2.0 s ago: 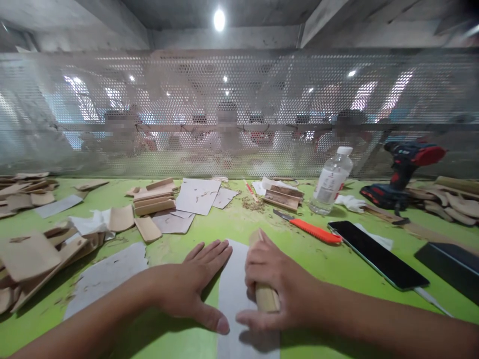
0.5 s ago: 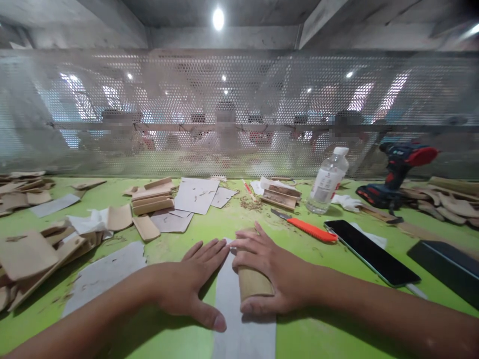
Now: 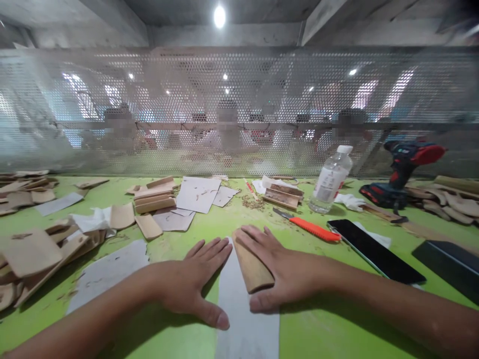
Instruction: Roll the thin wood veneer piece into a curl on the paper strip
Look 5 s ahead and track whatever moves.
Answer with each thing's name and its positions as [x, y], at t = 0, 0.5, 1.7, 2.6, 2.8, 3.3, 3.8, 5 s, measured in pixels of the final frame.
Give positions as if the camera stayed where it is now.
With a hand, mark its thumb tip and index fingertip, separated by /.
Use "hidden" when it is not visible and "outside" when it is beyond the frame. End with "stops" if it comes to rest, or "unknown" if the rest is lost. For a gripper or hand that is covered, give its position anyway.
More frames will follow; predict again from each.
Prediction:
curved wood veneer piece: [252, 263] [253, 262] [252, 260] [253, 265] [250, 295] [250, 292] [254, 264] [252, 280]
right hand: [255, 314]/[238, 237] [253, 324]/[237, 246] [245, 323]/[236, 249] [244, 320]/[234, 255] [251, 340]/[231, 266] [258, 348]/[231, 266] [248, 323]/[233, 259] [246, 330]/[231, 263]

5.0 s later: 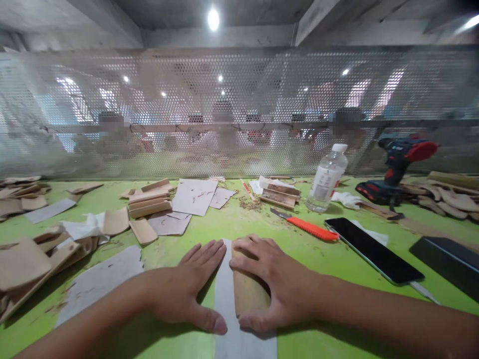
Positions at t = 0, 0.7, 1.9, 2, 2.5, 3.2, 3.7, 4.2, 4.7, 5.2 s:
curved wood veneer piece: [250, 284] [250, 283] [259, 268] [253, 275] [251, 272] [252, 275] [250, 274] [249, 303] [252, 267] [249, 305]
right hand: [244, 337]/[229, 267] [245, 333]/[229, 264] [271, 263]/[225, 251] [257, 315]/[226, 247] [249, 331]/[231, 262] [247, 337]/[229, 268] [246, 334]/[231, 268] [247, 337]/[230, 269] [248, 329]/[229, 265] [253, 344]/[228, 272]

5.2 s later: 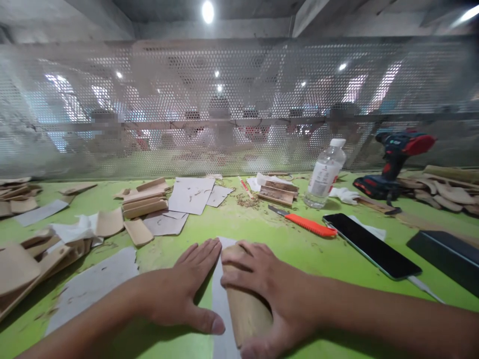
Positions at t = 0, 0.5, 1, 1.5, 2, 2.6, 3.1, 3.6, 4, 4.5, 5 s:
curved wood veneer piece: [247, 304] [250, 263] [249, 298] [250, 270] [250, 305] [250, 314] [250, 268] [248, 302] [249, 279] stops
right hand: [251, 344]/[225, 272] [242, 318]/[230, 259] [249, 341]/[226, 271] [244, 328]/[227, 263] [255, 358]/[224, 284] [254, 356]/[224, 282] [244, 329]/[227, 265] [248, 349]/[224, 277] [243, 320]/[228, 259] stops

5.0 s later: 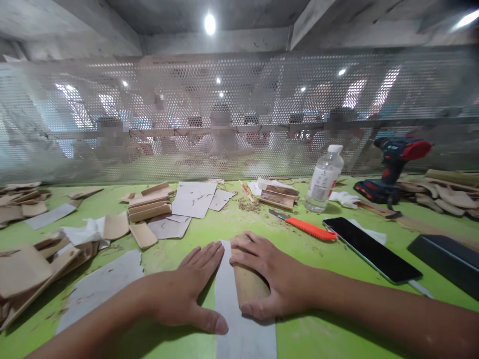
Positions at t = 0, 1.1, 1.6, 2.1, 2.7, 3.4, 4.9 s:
curved wood veneer piece: [249, 278] [249, 274] [249, 274] [251, 250] [249, 284] [250, 279] [250, 287]
right hand: [245, 324]/[229, 263] [247, 323]/[230, 259] [246, 324]/[230, 260] [259, 267]/[229, 244] [250, 341]/[228, 271] [246, 327]/[231, 262] outside/[228, 265]

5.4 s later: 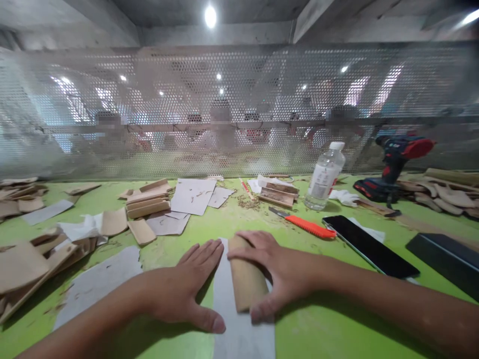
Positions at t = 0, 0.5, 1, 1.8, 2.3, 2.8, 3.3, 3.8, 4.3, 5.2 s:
curved wood veneer piece: [247, 274] [244, 308] [250, 263] [244, 289] [247, 267] [245, 282] [246, 282] [246, 282] [245, 301] [246, 299]
left hand: [227, 338]/[220, 246] [227, 338]/[220, 248] [229, 336]/[219, 246] [228, 336]/[220, 247] [228, 334]/[220, 246] [230, 328]/[219, 245] unknown
right hand: [263, 350]/[228, 260] outside/[223, 268] [246, 322]/[232, 252] [246, 333]/[226, 263] [242, 322]/[227, 259] [243, 331]/[226, 263] [243, 330]/[227, 263] [243, 332]/[226, 262] [247, 347]/[225, 275] [252, 350]/[224, 273]

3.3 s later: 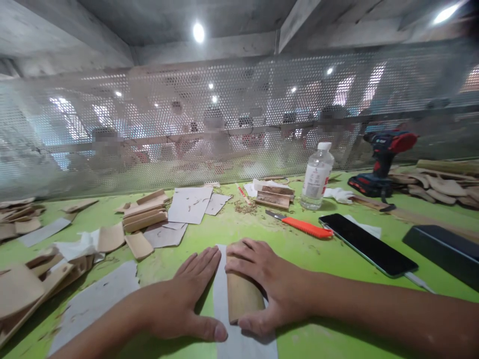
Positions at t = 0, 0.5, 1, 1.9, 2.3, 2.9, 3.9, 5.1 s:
curved wood veneer piece: [244, 289] [244, 290] [244, 309] [244, 308] [245, 317] [245, 324] [243, 311] [242, 274]
right hand: [243, 341]/[224, 272] [243, 342]/[224, 271] [247, 358]/[223, 284] outside/[221, 282] outside/[222, 284] outside/[221, 291] outside/[221, 282] [237, 326]/[225, 266]

